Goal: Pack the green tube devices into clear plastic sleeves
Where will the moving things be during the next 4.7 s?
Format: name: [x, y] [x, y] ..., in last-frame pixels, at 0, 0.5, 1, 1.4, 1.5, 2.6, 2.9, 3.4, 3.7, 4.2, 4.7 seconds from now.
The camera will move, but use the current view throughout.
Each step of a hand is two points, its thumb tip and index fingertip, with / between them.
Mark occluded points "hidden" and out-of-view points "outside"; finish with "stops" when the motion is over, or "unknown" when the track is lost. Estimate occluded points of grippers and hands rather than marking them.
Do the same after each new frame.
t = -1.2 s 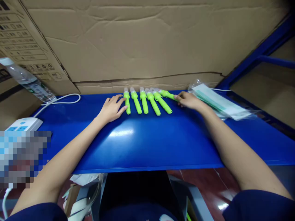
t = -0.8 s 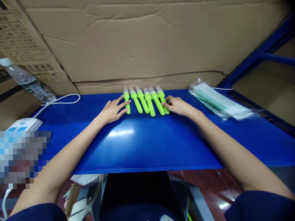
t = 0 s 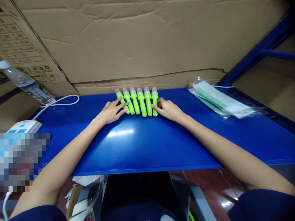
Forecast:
green tube device with clear cap: [155, 102] [153, 102] [153, 102] [153, 102] [153, 102] [157, 102] [163, 102] [157, 107] [156, 108] [155, 114] [152, 104]
clear plastic sleeve with paper insert: [221, 99] [221, 99] [219, 100] [184, 90] [163, 97] [121, 105] [119, 105] [116, 107] [115, 108] stops
left hand: [126, 110]/[129, 103] [126, 109]/[128, 103] [125, 108]/[127, 100] [122, 105]/[122, 98] [121, 105]/[121, 98] [118, 106]/[120, 99] [125, 109]/[129, 102] [126, 108]/[122, 105] [126, 111]/[121, 105] [128, 112]/[125, 101] [127, 111]/[124, 101]
right hand: [152, 106]/[157, 106] [175, 91]/[176, 90] [198, 98]/[198, 95] [174, 91]/[171, 88] [159, 99]/[150, 97] [156, 99]/[154, 103] [160, 100]/[159, 95] [167, 102]/[157, 93] [163, 105]/[157, 98] [162, 109]/[154, 106] [161, 105]/[156, 97]

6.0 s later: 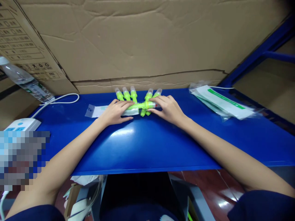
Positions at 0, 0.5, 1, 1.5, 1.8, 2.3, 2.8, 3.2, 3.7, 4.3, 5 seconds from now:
green tube device with clear cap: [141, 106] [140, 105] [135, 108] [131, 110] [129, 111] [123, 115] [120, 113] [119, 113] [118, 114] [119, 114] [121, 115]
clear plastic sleeve with paper insert: [113, 111] [108, 107] [114, 110] [116, 109] [118, 110] [121, 114] [118, 113] [117, 113] [116, 114] [118, 114] [119, 115]
left hand: [132, 117]/[134, 104] [126, 108]/[131, 102] [132, 111]/[133, 105] [133, 112]/[133, 104] [134, 114]/[136, 106] [140, 120]/[143, 115] [137, 117]/[139, 113] [136, 117]/[139, 113] [135, 116]/[138, 113] [135, 115]/[140, 113] [139, 118]/[139, 113]
right hand: [149, 109]/[149, 102] [152, 108]/[148, 98] [146, 110]/[144, 104] [147, 110]/[140, 102] [145, 113]/[140, 108] [142, 120]/[140, 112] [147, 111]/[144, 117] [144, 117]/[140, 119] [144, 118]/[142, 121] [143, 116]/[143, 117] [143, 114]/[144, 117]

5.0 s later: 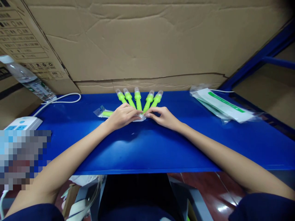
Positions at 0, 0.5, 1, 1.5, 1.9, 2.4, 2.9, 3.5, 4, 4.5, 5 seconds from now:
green tube device with clear cap: [122, 115] [126, 119] [125, 121] [124, 118] [124, 118] [125, 117] [126, 117] [125, 118] [128, 115] stops
clear plastic sleeve with paper insert: [120, 115] [123, 118] [123, 120] [121, 117] [121, 118] [123, 117] [123, 117] [124, 118] [126, 115] stops
left hand: [141, 119]/[141, 114] [144, 122]/[145, 122] [143, 124]/[146, 125] [142, 116]/[141, 114] [143, 118]/[144, 115] [144, 119]/[144, 114] [145, 119]/[144, 119] [144, 121]/[143, 119] [145, 125]/[146, 111] [141, 117]/[144, 116] [141, 117]/[146, 118]
right hand: [145, 115]/[145, 118] [144, 117]/[147, 118] [142, 119]/[144, 119] [146, 114]/[143, 117] [141, 124]/[140, 118] [145, 117]/[143, 119] [146, 117]/[145, 122] [145, 118]/[146, 123] [149, 116]/[147, 119] [145, 119]/[144, 119] [146, 118]/[146, 122]

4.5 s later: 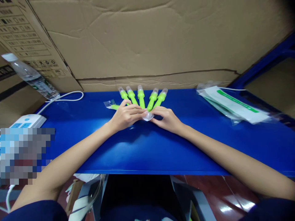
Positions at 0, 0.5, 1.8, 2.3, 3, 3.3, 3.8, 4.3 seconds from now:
green tube device with clear cap: [131, 112] [133, 112] [106, 103] [103, 106] [112, 106] [112, 104] [110, 102] [109, 101]
clear plastic sleeve with paper insert: [129, 112] [131, 112] [103, 104] [101, 107] [112, 107] [111, 105] [110, 103] [109, 102]
clear plastic sleeve with paper insert: [234, 104] [234, 104] [234, 104] [234, 104] [234, 104] [234, 104] [238, 103] [232, 99]
left hand: [144, 116]/[148, 115] [144, 116]/[150, 117] [119, 106]/[116, 88] [108, 107]/[106, 98] [115, 103]/[114, 93] [115, 102]/[116, 92] [111, 95]/[111, 91] [113, 95]/[113, 93]
right hand: [148, 118]/[148, 118] [150, 117]/[150, 122] [151, 115]/[144, 110] [151, 114]/[144, 112] [152, 113]/[147, 112] [170, 95]/[167, 93] [206, 97]/[222, 91] [212, 94]/[210, 93]

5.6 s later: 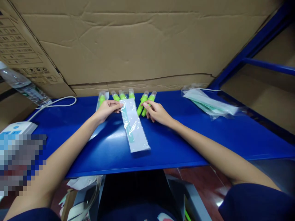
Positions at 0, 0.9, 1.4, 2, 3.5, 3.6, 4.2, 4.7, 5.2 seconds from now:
green tube device with clear cap: [149, 103] [149, 107] [149, 103] [145, 103] [140, 105] [138, 106] [130, 112] [130, 117] [130, 115]
clear plastic sleeve with paper insert: [134, 126] [122, 129] [122, 129] [121, 132] [115, 133] [115, 132] [117, 130] [120, 137] [123, 134]
left hand: [124, 105]/[122, 107] [123, 105]/[117, 101] [125, 108]/[118, 102] [128, 110]/[123, 103] [133, 114]/[129, 103] [133, 113]/[129, 103] [134, 115]/[131, 105] [138, 114]/[133, 108] [136, 112]/[131, 105]
right hand: [142, 105]/[140, 108] [153, 107]/[149, 102] [150, 106]/[150, 102] [148, 104]/[145, 100] [149, 92]/[155, 94] [147, 94]/[153, 95] [143, 98]/[145, 97] [140, 99]/[143, 101] [140, 100]/[140, 96]

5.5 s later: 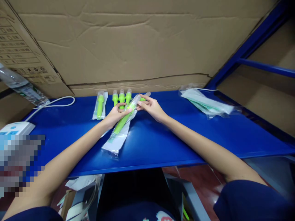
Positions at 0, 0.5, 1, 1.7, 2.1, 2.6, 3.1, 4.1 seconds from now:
green tube device with clear cap: [125, 117] [121, 123] [118, 129] [127, 128] [140, 130] [140, 131] [140, 131] [139, 133]
clear plastic sleeve with paper insert: [120, 131] [118, 131] [116, 134] [127, 133] [144, 135] [143, 137] [144, 137] [142, 139]
left hand: [133, 109]/[128, 105] [131, 107]/[126, 103] [131, 106]/[125, 102] [132, 102]/[133, 107] [132, 105]/[131, 107] [132, 108]/[127, 107] [131, 106]/[130, 104] [134, 109]/[124, 107]
right hand: [137, 102]/[136, 94] [135, 109]/[130, 98] [131, 111]/[129, 106] [135, 104]/[136, 106] [134, 107]/[137, 106] [135, 109]/[134, 103] [136, 109]/[134, 105] [133, 107]/[137, 109]

